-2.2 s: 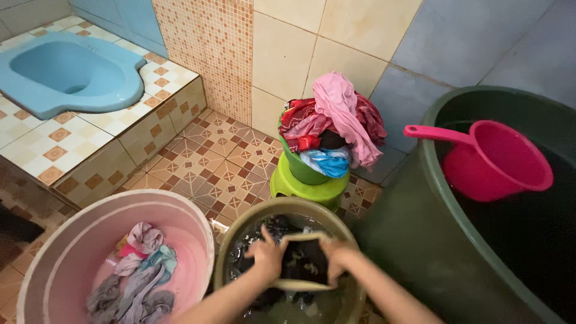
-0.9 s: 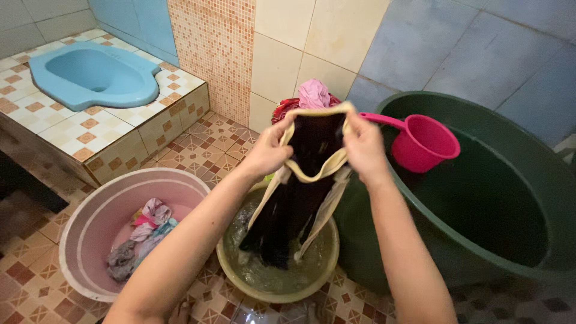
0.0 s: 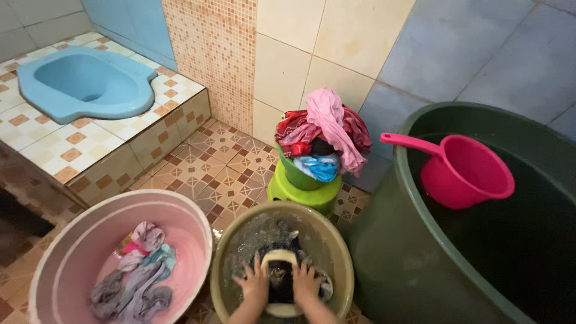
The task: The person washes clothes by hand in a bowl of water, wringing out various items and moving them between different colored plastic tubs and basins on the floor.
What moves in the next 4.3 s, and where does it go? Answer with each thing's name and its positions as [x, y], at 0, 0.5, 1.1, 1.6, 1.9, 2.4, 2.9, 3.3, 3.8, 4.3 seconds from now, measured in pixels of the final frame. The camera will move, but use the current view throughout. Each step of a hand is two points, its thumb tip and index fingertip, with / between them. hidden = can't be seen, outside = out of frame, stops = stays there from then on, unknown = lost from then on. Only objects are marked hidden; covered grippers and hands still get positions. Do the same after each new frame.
black garment with cream trim: [282, 274] [285, 288] [312, 278] [303, 277] [282, 284] [283, 282] [271, 269] [271, 247] [260, 230] [271, 208]
left hand: [264, 280]/[265, 262] [263, 274]/[265, 267] [283, 166]/[314, 139] [281, 221]/[290, 225] [262, 284]/[266, 274] [265, 297]/[259, 294] [300, 231]/[287, 195] [310, 165]/[303, 153] [249, 166]/[245, 156] [258, 175]/[283, 175]
right hand: [301, 287]/[296, 265] [316, 264]/[315, 261] [440, 198]/[433, 156] [340, 240]/[345, 211] [304, 316]/[308, 279] [301, 305]/[306, 292] [308, 191]/[298, 193] [256, 254]/[295, 217] [276, 209]/[279, 197] [293, 162]/[291, 155]

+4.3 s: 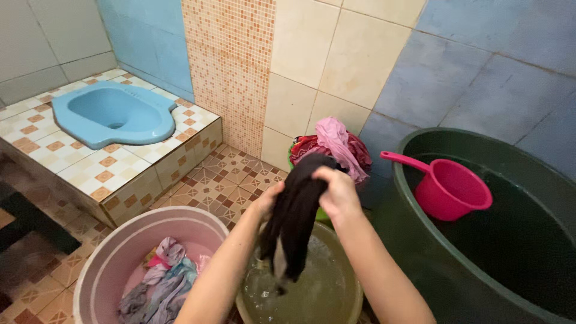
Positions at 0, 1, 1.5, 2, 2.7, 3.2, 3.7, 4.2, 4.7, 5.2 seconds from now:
black garment with cream trim: [295, 212] [310, 213] [284, 178] [289, 183] [278, 174] [315, 144] [332, 128] [330, 134] [346, 146] [346, 146]
left hand: [283, 185]/[300, 186] [332, 215]/[327, 203] [312, 172]/[296, 168] [299, 174]/[298, 173] [285, 155]/[290, 156] [324, 119]/[330, 131] [338, 131]/[333, 118] [326, 154]/[316, 136] [224, 247]/[219, 247] [172, 302]/[140, 278]
right hand: [316, 173]/[313, 168] [314, 179]/[319, 172] [281, 224]/[313, 189] [289, 218]/[295, 191] [298, 224]/[303, 212] [327, 174]/[351, 144] [335, 147]/[348, 124] [326, 156]/[342, 139] [240, 245]/[234, 235] [169, 266]/[157, 256]

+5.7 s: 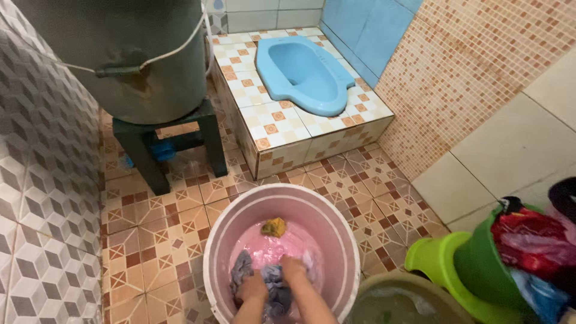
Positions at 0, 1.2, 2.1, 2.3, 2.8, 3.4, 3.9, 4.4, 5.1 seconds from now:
bunch of small pastel clothes: [270, 279] [257, 250] [323, 265] [358, 280] outside outside outside outside outside
left hand: [263, 286]/[254, 262] [255, 241]/[243, 237] [328, 251]/[319, 244] [365, 266]/[354, 260] outside outside outside outside outside
right hand: [286, 274]/[280, 259] [275, 233]/[276, 246] [336, 243]/[324, 245] [366, 263]/[352, 261] outside outside outside outside outside

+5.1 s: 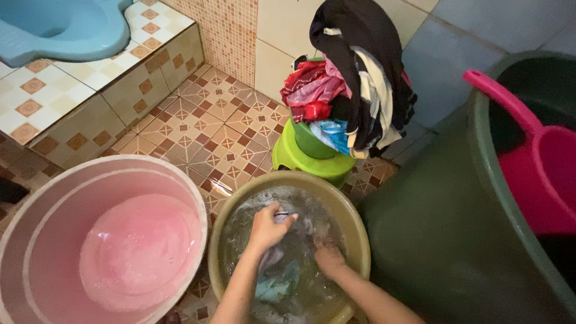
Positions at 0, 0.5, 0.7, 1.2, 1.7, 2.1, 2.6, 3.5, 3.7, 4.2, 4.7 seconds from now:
bunch of small pastel clothes: [284, 252] [315, 236] [331, 222] [303, 242] [310, 233] [335, 239] [308, 256] [290, 230] [288, 218] [279, 226] [376, 6]
left hand: [293, 216]/[281, 213] [331, 216]/[334, 206] [321, 205]/[313, 194] [286, 278]/[277, 269] [298, 227]/[291, 217] [341, 236]/[344, 227] [307, 244]/[304, 228] [269, 234]/[266, 237] [277, 232]/[290, 242] [268, 213]/[284, 217] outside
right hand: [318, 250]/[317, 237] [325, 230]/[318, 216] [356, 205]/[352, 202] [319, 232]/[321, 228] [332, 224]/[333, 220] [346, 246]/[332, 222] [322, 271]/[321, 256] [313, 238]/[309, 225] [309, 253]/[306, 234] [287, 215]/[282, 210] [449, 12]/outside

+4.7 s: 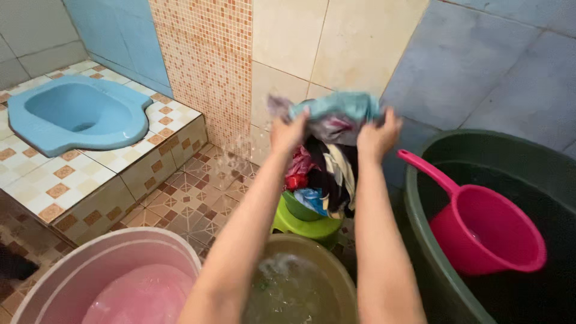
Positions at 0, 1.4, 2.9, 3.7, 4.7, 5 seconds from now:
olive-green plastic basin: [290, 288] [290, 288] outside outside [278, 315] [282, 317]
left hand: [307, 109]/[292, 107] [279, 303]/[271, 291] outside outside outside outside
right hand: [378, 118]/[386, 107] [300, 313]/[312, 299] outside outside outside/[329, 318] outside/[312, 323]

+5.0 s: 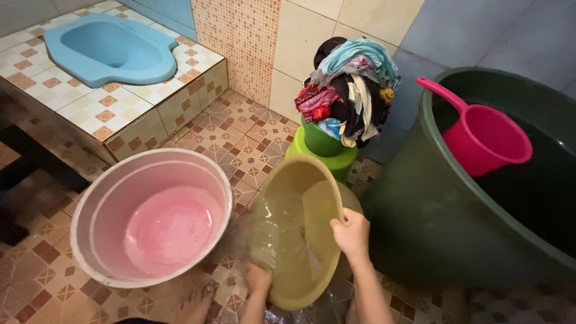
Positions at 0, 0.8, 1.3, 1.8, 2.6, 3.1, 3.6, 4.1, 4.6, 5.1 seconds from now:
olive-green plastic basin: [299, 232] [297, 233] [286, 225] [317, 264] [332, 256] [331, 256] [278, 211] [234, 161] [211, 136] [211, 136]
pink plastic tub: [151, 218] [151, 218] [116, 223] [126, 238] [183, 193] [142, 176] [56, 160] [40, 154] [63, 184] outside
left hand: [268, 264]/[247, 261] [260, 245]/[258, 233] [192, 238]/[192, 234] [200, 228]/[197, 223] [156, 216]/[160, 211] [111, 225]/[117, 213] [75, 214]/[79, 212] [65, 213]/[72, 214] [81, 216]/[72, 209] [251, 285]/[254, 274]
right hand: [335, 219]/[333, 213] [314, 235]/[323, 237] [318, 243]/[330, 249] [336, 251]/[340, 247] [352, 249]/[354, 244] [351, 249]/[350, 234] [328, 218]/[329, 212] [259, 179]/[258, 181] [235, 162]/[248, 148] [307, 302]/[305, 271]

